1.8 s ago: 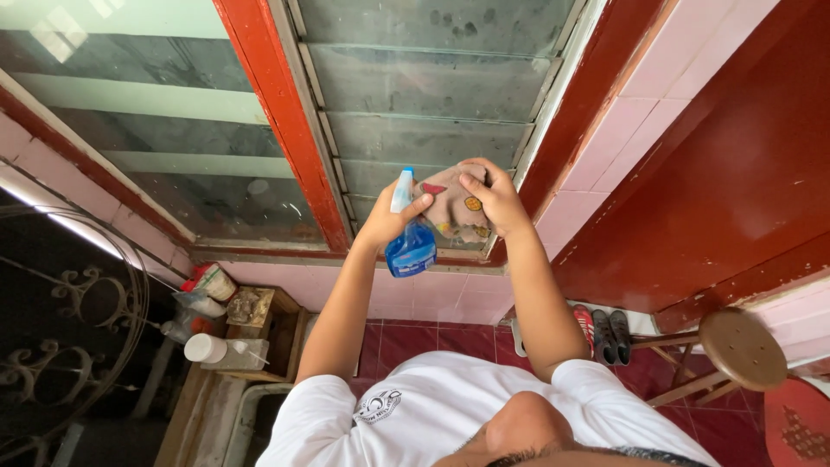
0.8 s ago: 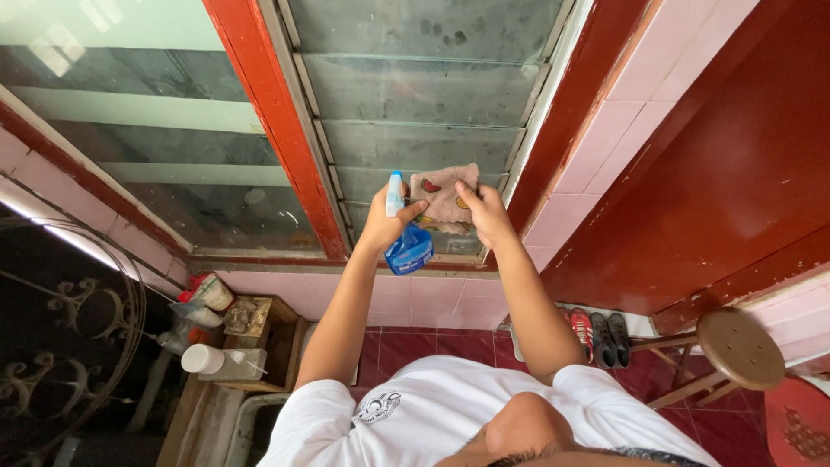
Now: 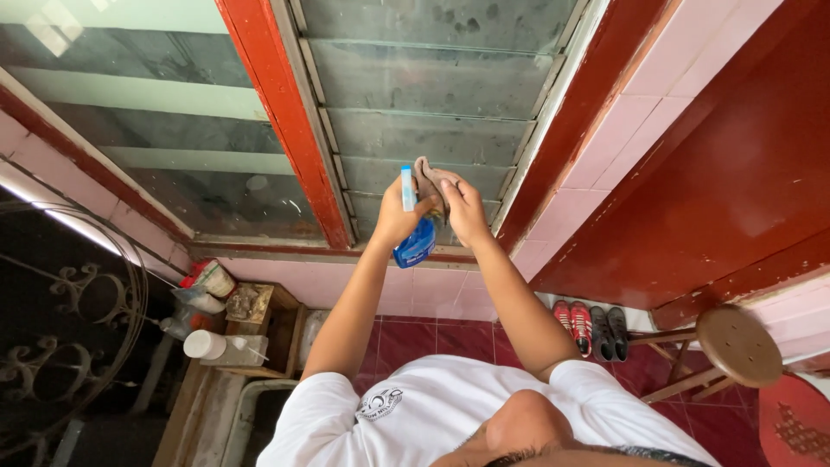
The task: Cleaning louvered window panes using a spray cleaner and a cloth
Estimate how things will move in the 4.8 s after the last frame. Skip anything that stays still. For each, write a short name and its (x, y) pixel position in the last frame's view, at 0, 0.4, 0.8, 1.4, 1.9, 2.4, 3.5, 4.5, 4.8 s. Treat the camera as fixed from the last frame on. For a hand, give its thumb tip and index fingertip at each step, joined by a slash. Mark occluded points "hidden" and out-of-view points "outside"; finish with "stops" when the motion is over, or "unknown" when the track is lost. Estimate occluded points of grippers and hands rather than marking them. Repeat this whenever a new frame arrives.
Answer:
blue spray bottle: (412, 230) (409, 230) (405, 234) (404, 234) (397, 230) (410, 156) (253, 92) (247, 34) (246, 38)
pinkish patterned cloth: (432, 185) (420, 178) (421, 184) (435, 206) (461, 197) (525, 189) (478, 18) outside outside
left hand: (440, 202)/(419, 194) (421, 192)/(409, 191) (420, 194)/(409, 193) (422, 206)/(412, 198) (419, 198)/(408, 196) (420, 133)/(425, 124) (253, 57)/(249, 42) (238, 4)/outside (239, 4)/outside
right hand: (442, 177)/(432, 169) (435, 192)/(425, 177) (429, 202)/(422, 176) (460, 190)/(429, 183) (471, 180)/(471, 172) (553, 169)/(552, 170) (453, 21)/(501, 23) outside (361, 8)/outside

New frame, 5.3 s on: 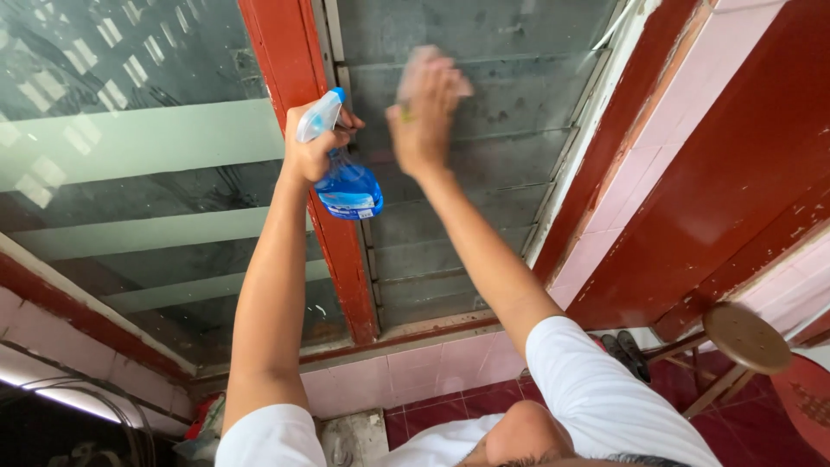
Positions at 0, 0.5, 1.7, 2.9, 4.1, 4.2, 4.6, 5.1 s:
pinkish patterned cloth: (427, 73) (548, 104) (547, 114) (577, 77) (532, 112) (550, 108) (487, 123) (608, 24)
right hand: (416, 101)/(452, 70) (515, 113)/(559, 85) (549, 139)/(525, 120) (554, 91)/(586, 72) (542, 145)/(510, 127) (548, 143)/(527, 118) (488, 142)/(489, 118) (591, 80)/(612, 33)

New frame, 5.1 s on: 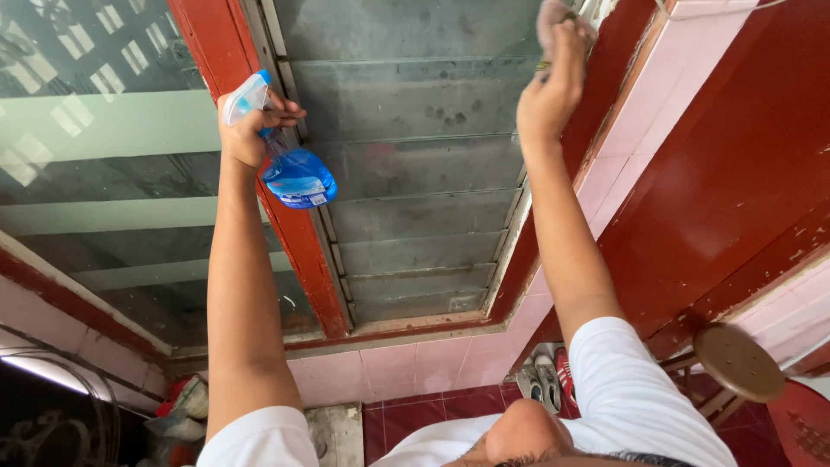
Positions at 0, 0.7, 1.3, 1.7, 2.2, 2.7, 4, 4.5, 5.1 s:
pinkish patterned cloth: (559, 29) (351, 53) (553, 63) (388, 50) (337, 76) (557, 87) (537, 119) (377, 128) (522, 94)
right hand: (546, 85)/(560, 38) (348, 85)/(326, 53) (520, 86)/(525, 64) (384, 77)/(364, 56) (345, 103)/(337, 82) (532, 100)/(553, 77) (515, 144)/(500, 119) (372, 152)/(366, 122) (500, 108)/(524, 84)

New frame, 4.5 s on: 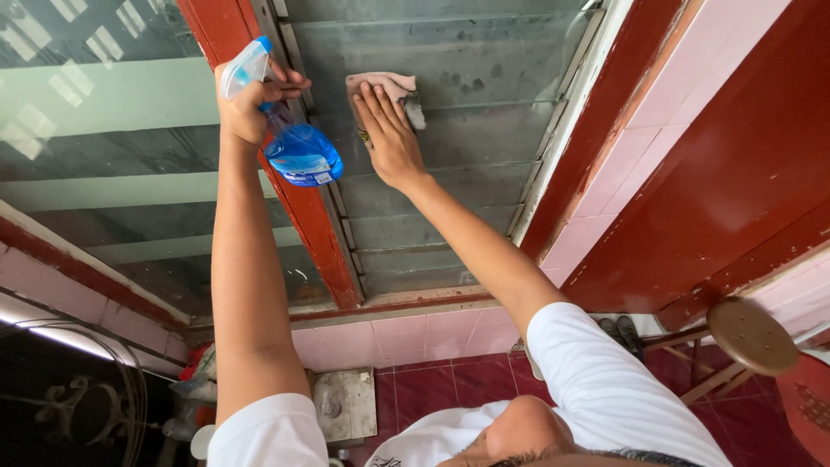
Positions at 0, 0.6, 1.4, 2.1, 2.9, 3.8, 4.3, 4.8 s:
blue spray bottle: (290, 131) (291, 133) (328, 274) (323, 285) (330, 289) (362, 295) (359, 310) (324, 309)
pinkish patterned cloth: (386, 96) (544, 57) (362, 88) (365, 152) (366, 138) (410, 145) (518, 150) (352, 164)
left hand: (274, 96)/(286, 82) (274, 100)/(284, 84) (323, 254)/(330, 243) (330, 268)/(333, 258) (335, 272)/(337, 262) (364, 275)/(361, 267) (359, 292)/(356, 286) (327, 290)/(324, 282)
right hand: (381, 122)/(374, 90) (519, 74)/(548, 46) (333, 125)/(325, 91) (370, 176)/(347, 163) (348, 171)/(346, 137) (387, 179)/(386, 149) (480, 160)/(507, 139) (328, 191)/(325, 163)

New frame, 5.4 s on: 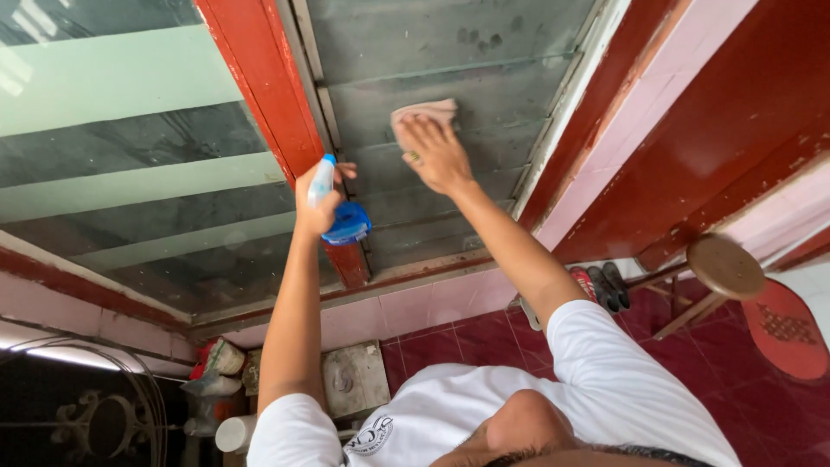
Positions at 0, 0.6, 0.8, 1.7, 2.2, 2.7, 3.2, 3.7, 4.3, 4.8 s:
blue spray bottle: (338, 209) (333, 194) stops
pinkish patterned cloth: (423, 118) (380, 116) (457, 113) (511, 99) (373, 110) (387, 120) (527, 89) (397, 94) (440, 101) (494, 103)
left hand: (345, 189)/(340, 188) (334, 176)/(333, 169) (333, 176)/(332, 169) (333, 177)/(331, 168) (335, 176)/(334, 168) (332, 180)/(331, 170) stops
right hand: (402, 158)/(394, 128) (372, 155)/(359, 129) (439, 151)/(429, 133) (479, 112)/(499, 85) (366, 130)/(380, 95) (383, 159)/(362, 135) (490, 103)/(516, 78) (378, 131)/(371, 100) (415, 119)/(439, 88) (454, 137)/(454, 109)

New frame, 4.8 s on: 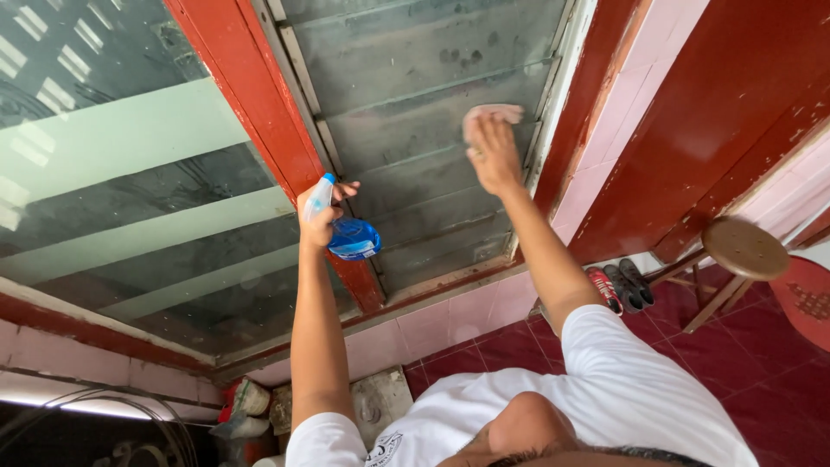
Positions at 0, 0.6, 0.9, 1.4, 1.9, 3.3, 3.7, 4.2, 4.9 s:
blue spray bottle: (345, 226) (345, 226) (344, 229) (346, 230) (347, 229) (349, 226) (351, 227) (354, 230) (390, 285)
pinkish patterned cloth: (492, 119) (426, 116) (360, 132) (472, 132) (534, 95) (378, 136) (518, 114) (437, 161) (599, 242)
left hand: (343, 212)/(340, 203) (344, 212)/(341, 203) (343, 214)/(341, 205) (344, 215)/(342, 206) (347, 215)/(345, 207) (348, 213)/(345, 204) (348, 212)/(345, 203) (355, 214)/(351, 205) (392, 276)/(392, 264)
right hand: (457, 156)/(454, 130) (412, 144)/(422, 114) (353, 174)/(338, 145) (454, 164)/(447, 143) (512, 105)/(535, 82) (366, 171)/(358, 140) (496, 130)/(510, 102) (455, 160)/(454, 150) (600, 230)/(600, 227)

